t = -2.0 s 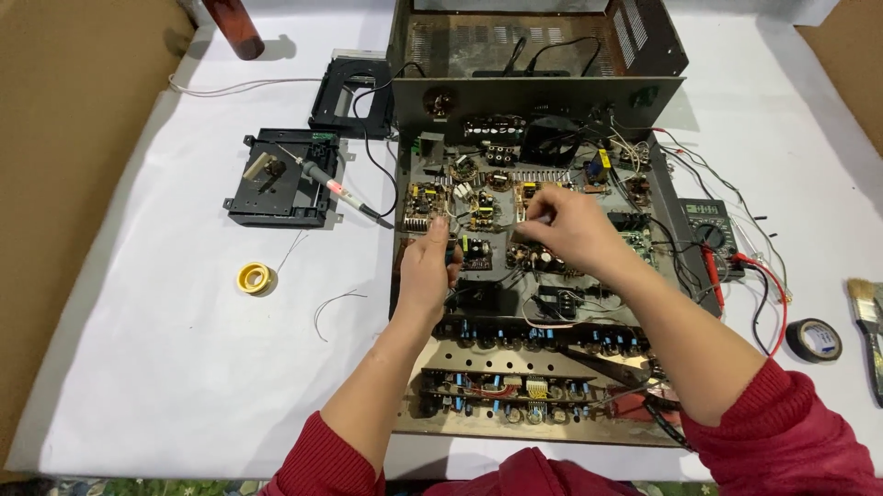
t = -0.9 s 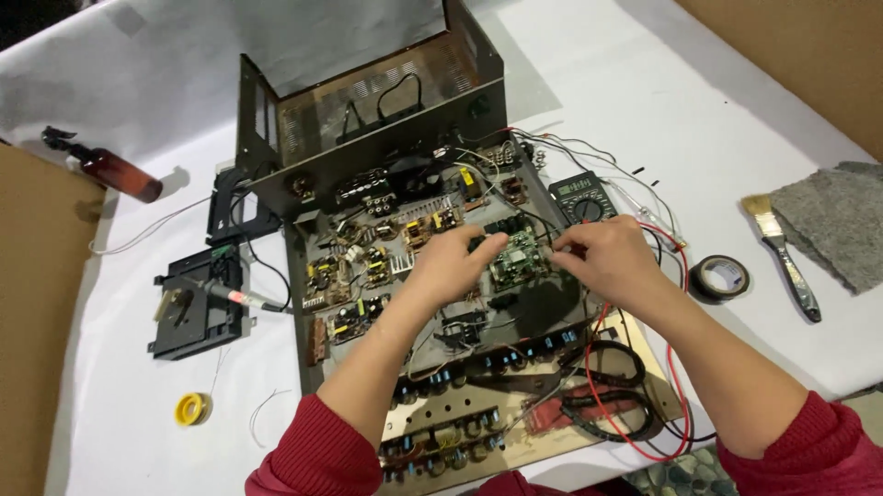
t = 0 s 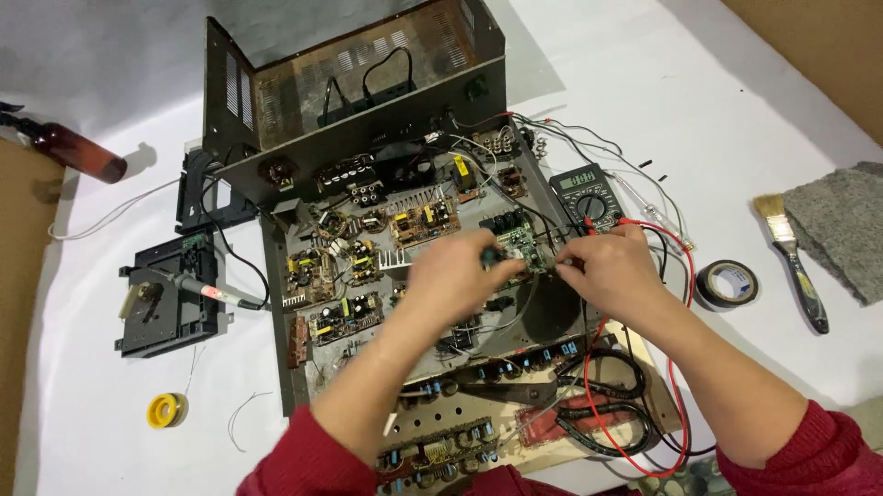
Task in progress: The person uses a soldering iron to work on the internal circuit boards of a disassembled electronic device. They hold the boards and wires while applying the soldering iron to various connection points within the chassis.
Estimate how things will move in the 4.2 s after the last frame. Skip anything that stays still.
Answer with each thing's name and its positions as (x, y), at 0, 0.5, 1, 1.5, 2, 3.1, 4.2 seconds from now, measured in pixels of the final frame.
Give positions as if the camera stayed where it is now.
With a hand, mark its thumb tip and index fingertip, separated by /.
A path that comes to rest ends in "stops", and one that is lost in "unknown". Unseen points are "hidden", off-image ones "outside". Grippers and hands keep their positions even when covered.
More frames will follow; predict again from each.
teal lighter: (490, 256) (438, 249) (443, 250) (447, 251) (462, 240) (475, 271) (459, 266)
translucent glue stick: (550, 265) (552, 263) (548, 261) (552, 257) (545, 232) (541, 227) (507, 273)
left hand: (511, 268)/(493, 253) (416, 258)/(428, 244) (420, 253)/(430, 244) (422, 259)/(428, 240) (497, 229)/(475, 238) (498, 262)/(476, 260) (477, 260)/(456, 260)
right hand: (561, 269)/(560, 260) (561, 268)/(560, 262) (559, 269)/(559, 262) (557, 267)/(575, 266) (551, 229)/(549, 222) (549, 223)/(549, 216) (515, 280)/(513, 270)

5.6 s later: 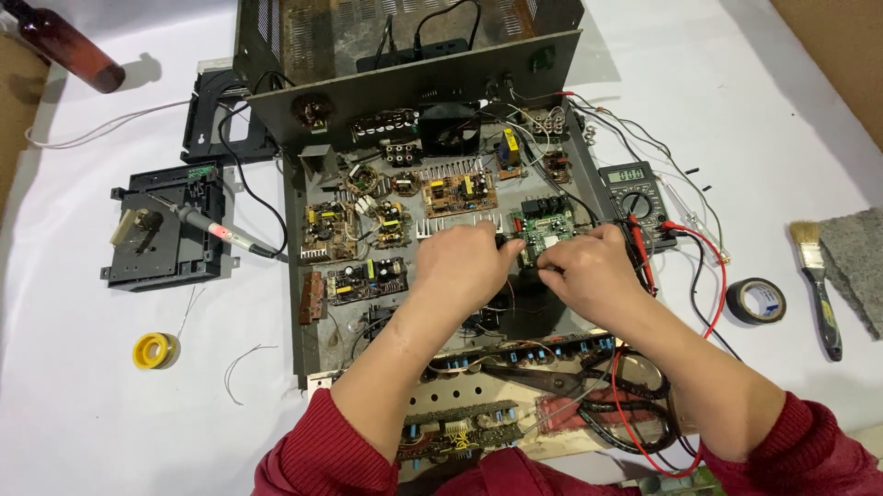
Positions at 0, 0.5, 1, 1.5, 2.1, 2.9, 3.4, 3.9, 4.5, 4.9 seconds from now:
teal lighter: (501, 241) (495, 220) (492, 220) (492, 224) (471, 219) (487, 214) (493, 216) (494, 217) (493, 215) (480, 207)
translucent glue stick: (534, 267) (544, 258) (545, 205) (525, 211) (515, 211) (516, 211) (514, 209) (516, 210) (526, 206) (518, 189)
left hand: (520, 245)/(486, 247) (526, 213)/(495, 211) (475, 200)/(503, 236) (471, 194)/(493, 238) (451, 177)/(486, 207) (468, 181)/(496, 220) (475, 183)/(501, 223) (476, 183)/(502, 224) (477, 184)/(501, 226) (464, 167)/(496, 211)
right hand: (540, 272)/(543, 266) (541, 254)/(562, 259) (557, 210)/(565, 207) (534, 210)/(540, 208) (527, 205)/(524, 200) (526, 207)/(527, 203) (524, 206)/(525, 201) (528, 208)/(530, 202) (532, 199)/(549, 211) (528, 194)/(533, 184)

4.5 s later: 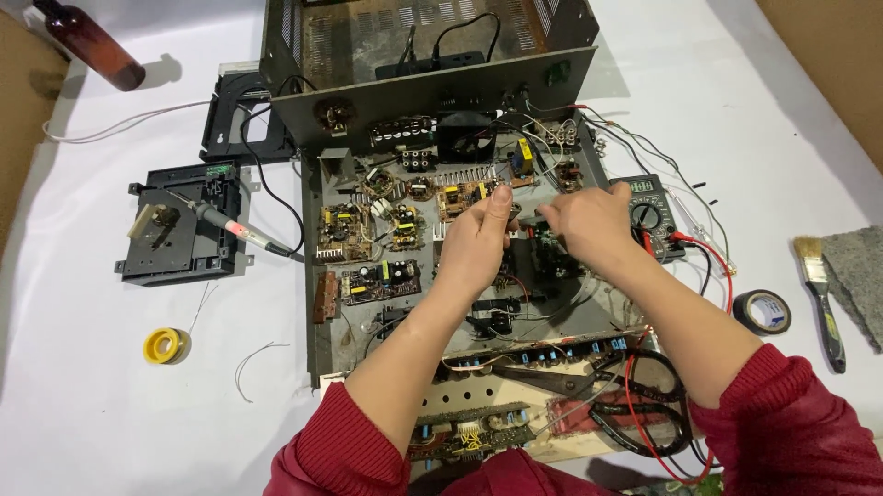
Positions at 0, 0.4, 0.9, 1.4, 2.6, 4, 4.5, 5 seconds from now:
teal lighter: (512, 218) (502, 209) (466, 181) (455, 190) stops
translucent glue stick: (537, 214) (531, 196) (514, 174) (495, 181) (513, 181) (511, 179) (513, 177) (527, 192)
left hand: (499, 187)/(518, 229) (489, 170)/(515, 214) (452, 173)/(463, 209) (436, 167)/(442, 187) (471, 165)/(467, 181) (476, 164)/(471, 184) stops
right hand: (544, 206)/(559, 219) (541, 201)/(546, 192) (537, 166)/(540, 187) (514, 177)/(522, 187) (525, 181)/(535, 179) (526, 182)/(536, 178) (527, 175)/(537, 175) (545, 198)/(555, 198)

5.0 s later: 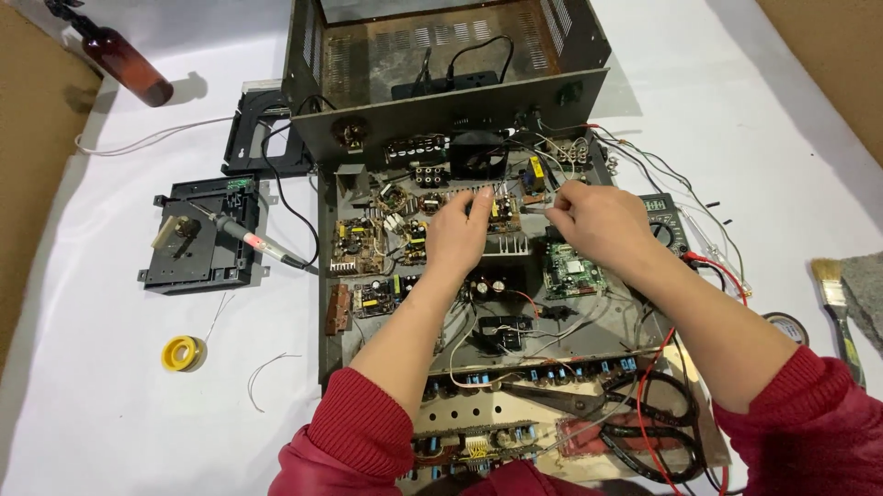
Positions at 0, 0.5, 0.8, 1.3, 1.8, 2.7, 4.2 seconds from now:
translucent glue stick: (537, 209) (533, 228) (532, 229) (532, 229) (533, 228) (524, 207) (529, 205)
left hand: (489, 186)/(482, 203) (492, 190)/(485, 208) (488, 190)/(483, 214) (488, 189)/(480, 210) (489, 189)/(481, 209) (454, 178)/(468, 203) (442, 174)/(458, 199)
right hand: (554, 216)/(564, 216) (548, 231)/(555, 228) (547, 231)/(553, 225) (547, 231)/(553, 223) (546, 227)/(552, 221) (535, 211)/(544, 214) (537, 212)/(538, 207)

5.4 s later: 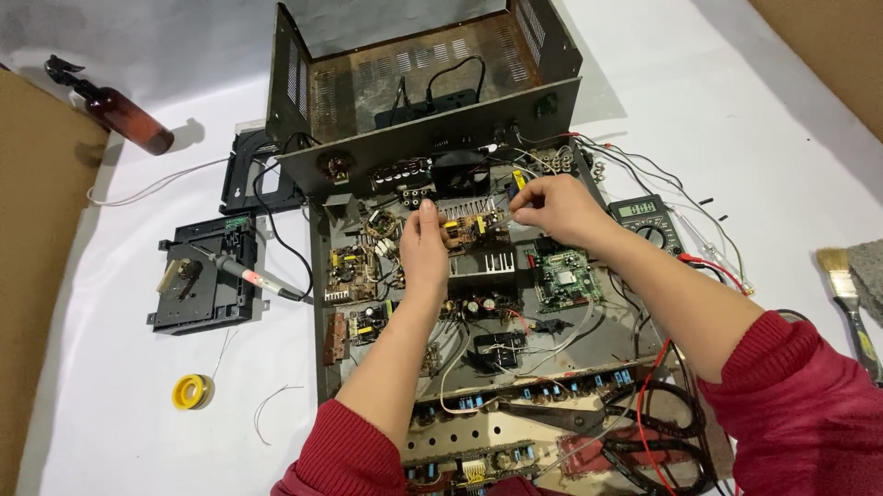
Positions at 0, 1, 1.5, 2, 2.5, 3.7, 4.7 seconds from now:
teal lighter: hidden hidden hidden (349, 225) (283, 227) (351, 235) hidden
translucent glue stick: (509, 212) hidden hidden hidden (452, 253) (404, 224) (378, 234)
left hand: (423, 203)/(445, 224) (402, 203)/(424, 219) (400, 203)/(423, 218) (304, 202)/(327, 204) (297, 219)/(299, 214) (335, 211)/(367, 237) (335, 227)/(353, 254)
right hand: (516, 220)/(513, 213) (467, 233)/(471, 237) (455, 242)/(465, 244) (459, 249)/(464, 241) (458, 252)/(464, 245) (410, 220)/(409, 219) (388, 227)/(385, 229)

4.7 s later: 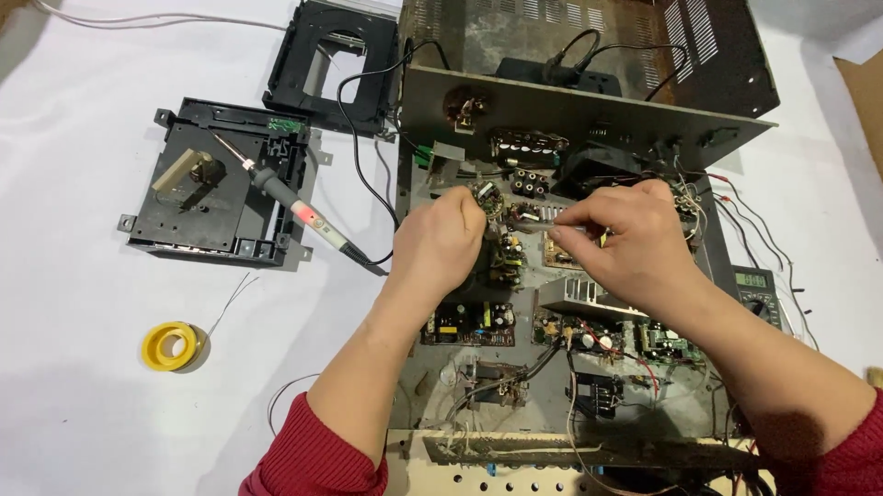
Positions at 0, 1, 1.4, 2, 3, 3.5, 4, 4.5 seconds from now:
teal lighter: hidden (449, 201) (449, 200) (476, 222) (479, 216) (490, 227) (474, 219) (474, 220)
translucent glue stick: (539, 227) (542, 253) (540, 255) (539, 242) (529, 234) (544, 228) (569, 216) (569, 216)
left hand: (468, 194)/(466, 233) (474, 169)/(472, 205) (473, 168)/(474, 199) (502, 213)/(476, 223) (482, 204)/(471, 243) (479, 201)/(473, 249) (504, 199)/(485, 230) (505, 201)/(485, 232)
right hand: (557, 224)/(556, 227) (560, 250)/(561, 251) (558, 251)/(559, 248) (562, 240)/(560, 240) (550, 231)/(551, 236) (573, 223)/(572, 233) (581, 216)/(582, 212) (579, 215)/(582, 212)

